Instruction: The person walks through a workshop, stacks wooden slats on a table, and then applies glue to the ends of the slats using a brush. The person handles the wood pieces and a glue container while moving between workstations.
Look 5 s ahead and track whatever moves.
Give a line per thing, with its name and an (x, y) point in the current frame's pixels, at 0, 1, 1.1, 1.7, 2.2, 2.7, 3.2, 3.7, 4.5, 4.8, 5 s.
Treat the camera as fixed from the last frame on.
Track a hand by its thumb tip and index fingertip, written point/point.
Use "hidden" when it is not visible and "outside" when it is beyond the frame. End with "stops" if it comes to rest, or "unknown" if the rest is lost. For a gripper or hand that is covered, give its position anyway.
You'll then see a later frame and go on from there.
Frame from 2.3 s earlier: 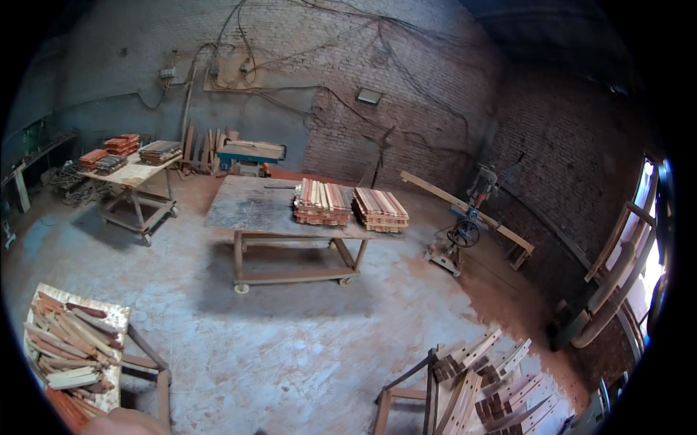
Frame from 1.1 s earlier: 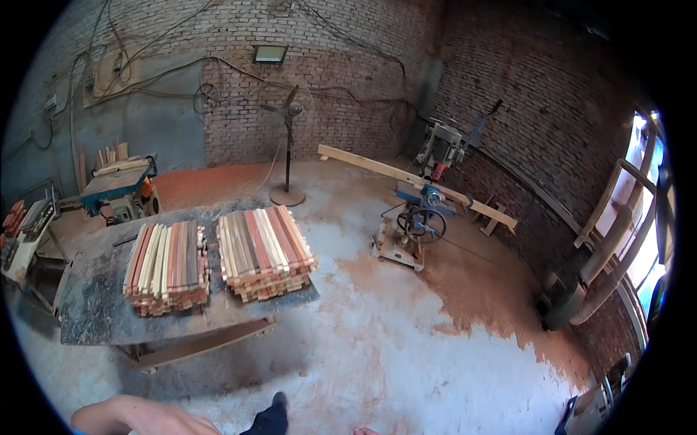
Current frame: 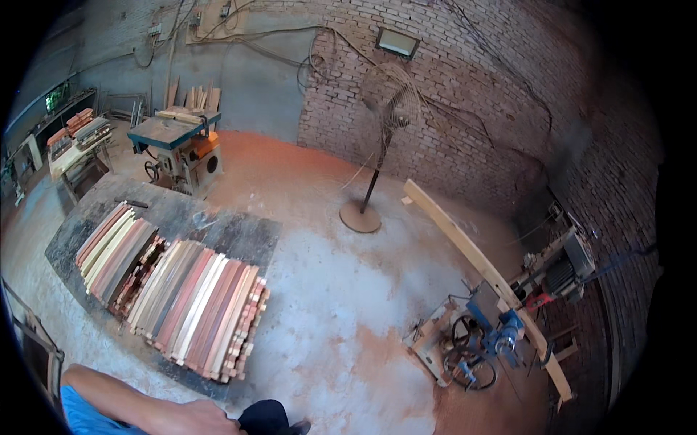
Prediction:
shiny gold cigarette pack: hidden (349, 212) (332, 225) (315, 200) (315, 199) (316, 198) (345, 180) (343, 207) (338, 210) (336, 207) (334, 199)
left hand: outside (336, 198)/(344, 198) (320, 212)/(325, 211) (314, 202)/(314, 204) (331, 171)/(331, 176) (317, 197)/(316, 202) (345, 175)/(339, 181) (342, 205)/(341, 210) (338, 207)/(337, 213) (336, 203)/(335, 209) (333, 196)/(332, 201)
right hand: outside (428, 292)/(425, 298) (423, 272)/(422, 276) (426, 151)/(425, 156) (411, 131)/(412, 135) (408, 133)/(408, 139) (395, 157)/(397, 157) (389, 163)/(391, 165) (383, 170)/(385, 172) (380, 173)/(383, 175) (380, 176)/(382, 177)

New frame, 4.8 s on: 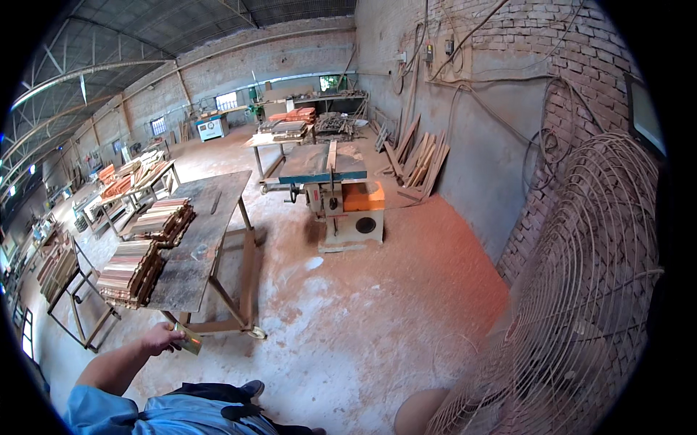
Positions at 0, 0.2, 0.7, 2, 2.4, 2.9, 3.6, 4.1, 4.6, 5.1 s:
pedestal fan with wire cage: (561, 321) (566, 315) (561, 313) (424, 384) (424, 384) (506, 395) (517, 413) (528, 422) (556, 414) hidden
shiny gold cigarette pack: (187, 339) (191, 332) (207, 328) (239, 325) (223, 367) (229, 355) (236, 363) (243, 363) (234, 357) (200, 281)
left hand: (183, 334)/(185, 339) (186, 327)/(190, 331) (203, 322)/(206, 327) (235, 322)/(234, 324) (225, 361)/(222, 363) (232, 350)/(224, 352) (239, 358)/(229, 358) (243, 359)/(237, 359) (232, 352)/(230, 352) (192, 282)/(193, 276)
right hand: (462, 409)/(474, 411) (458, 411)/(469, 413) (448, 418)/(461, 420) (411, 407)/(418, 413) (451, 407)/(457, 418) (481, 404)/(482, 413) (488, 414)/(485, 418) (483, 419)/(485, 421) outside (297, 339)/(303, 343)

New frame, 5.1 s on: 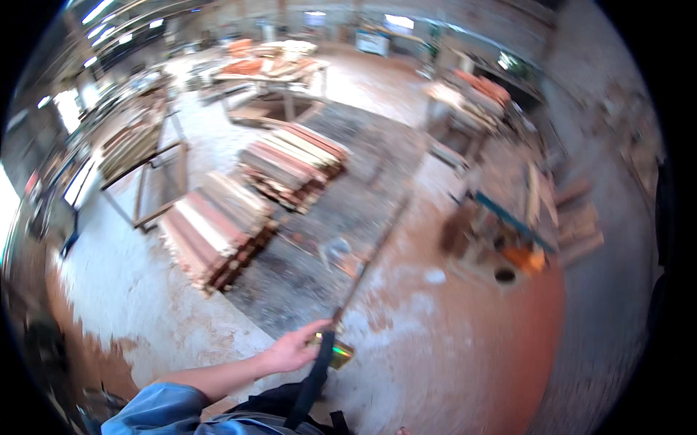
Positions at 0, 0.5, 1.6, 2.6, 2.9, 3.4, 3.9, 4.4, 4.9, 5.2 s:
shiny gold cigarette pack: (335, 350) (324, 341) (329, 393) (294, 389) (235, 361) (156, 323) (135, 316) (109, 286) (115, 228) (139, 191)
white cigarette: hidden hidden hidden hidden (313, 368) (277, 346) (193, 292) (148, 252) stops
left hand: (323, 349)/(325, 329) (307, 342)/(308, 315) (335, 415)/(326, 370) (302, 406)/(295, 368) (235, 375)/(234, 342) (143, 318)/(155, 306) (129, 307)/(132, 301) (106, 275)/(111, 272) (113, 220)/(119, 218) (129, 184)/(137, 182)
right hand: (396, 429)/(396, 426) (374, 373)/(388, 349) (357, 398)/(356, 385) (310, 393)/(310, 388) (247, 359)/(247, 356) (140, 278)/(136, 270) (62, 239)/(59, 229) (77, 206)/(79, 198) (114, 216)/(119, 219) (135, 189)/(139, 192)

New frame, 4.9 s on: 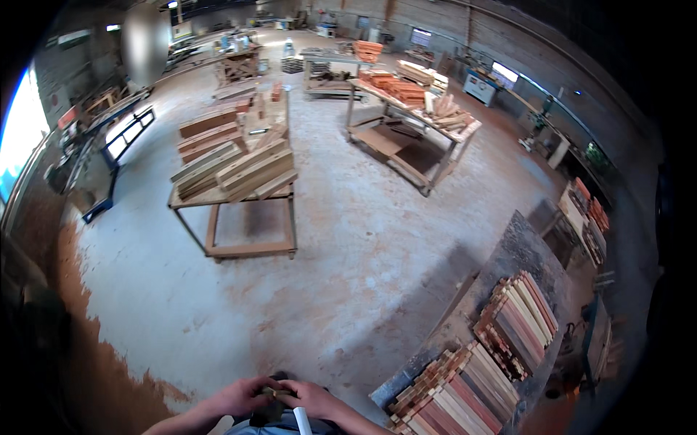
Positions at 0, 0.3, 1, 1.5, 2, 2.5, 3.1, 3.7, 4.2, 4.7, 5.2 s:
shiny gold cigarette pack: (269, 402) (305, 321) (355, 209) (365, 155) (363, 119) (358, 93) (354, 74) (367, 68) stops
left hand: (271, 399)/(276, 387) (302, 327)/(307, 313) (355, 212)/(355, 214) (364, 156)/(361, 160) (365, 117)/(363, 118) (358, 95)/(354, 91) (352, 78)/(351, 75) (362, 71)/(365, 67) (361, 75)/(361, 75) (332, 113)/(330, 116) (359, 119)/(359, 122)
right hand: (276, 395)/(274, 386) (308, 331)/(308, 327) (357, 219)/(358, 220) (365, 162)/(366, 164) (368, 127)/(366, 131) (357, 97)/(356, 103) (388, 116)/(387, 119) (392, 140)/(390, 140) (359, 126)/(358, 129) (366, 121)/(364, 125) (374, 142)/(372, 147)

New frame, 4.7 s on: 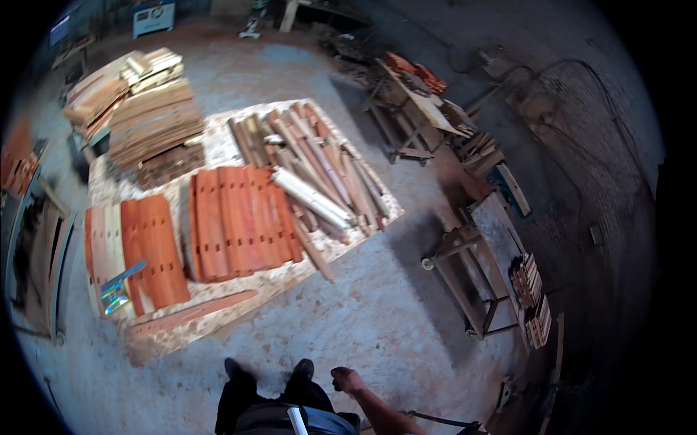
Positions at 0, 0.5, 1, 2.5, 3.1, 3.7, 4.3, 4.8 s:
yellow lighter: hidden hidden hidden hidden (458, 125) (465, 102) (456, 89) (446, 81)
left hand: (237, 411)/(235, 410) (311, 381)/(305, 378) (368, 345)/(363, 343) (425, 184)/(425, 192) (459, 126)/(459, 126) (467, 104)/(466, 101) (458, 91)/(456, 87) (449, 83)/(447, 80)
right hand: (332, 372)/(330, 373) (397, 366)/(392, 368) (426, 350)/(420, 351) (455, 210)/(452, 215) (452, 188)/(450, 192) (452, 164)/(450, 166) (443, 154)/(441, 158) (437, 151)/(435, 154)

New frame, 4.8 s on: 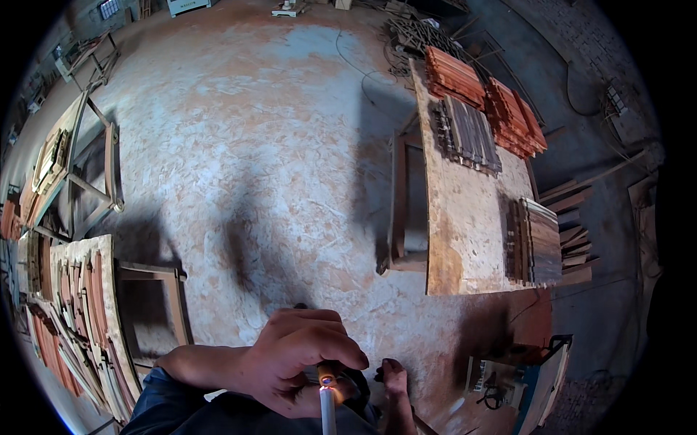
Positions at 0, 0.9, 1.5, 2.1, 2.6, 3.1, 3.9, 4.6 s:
left hand: (357, 387)/(360, 361) (249, 306)/(248, 309) (313, 224)/(312, 229) (352, 188)/(352, 193) (385, 127)/(387, 127) (438, 105)/(449, 100) (440, 105)/(443, 103) (445, 105)/(445, 104)
right hand: (386, 361)/(381, 361) (400, 274)/(396, 277) (427, 233)/(422, 240) (419, 222)/(413, 228) (437, 218)/(433, 220) (442, 186)/(437, 188) (458, 159)/(458, 170) (462, 163)/(463, 174)

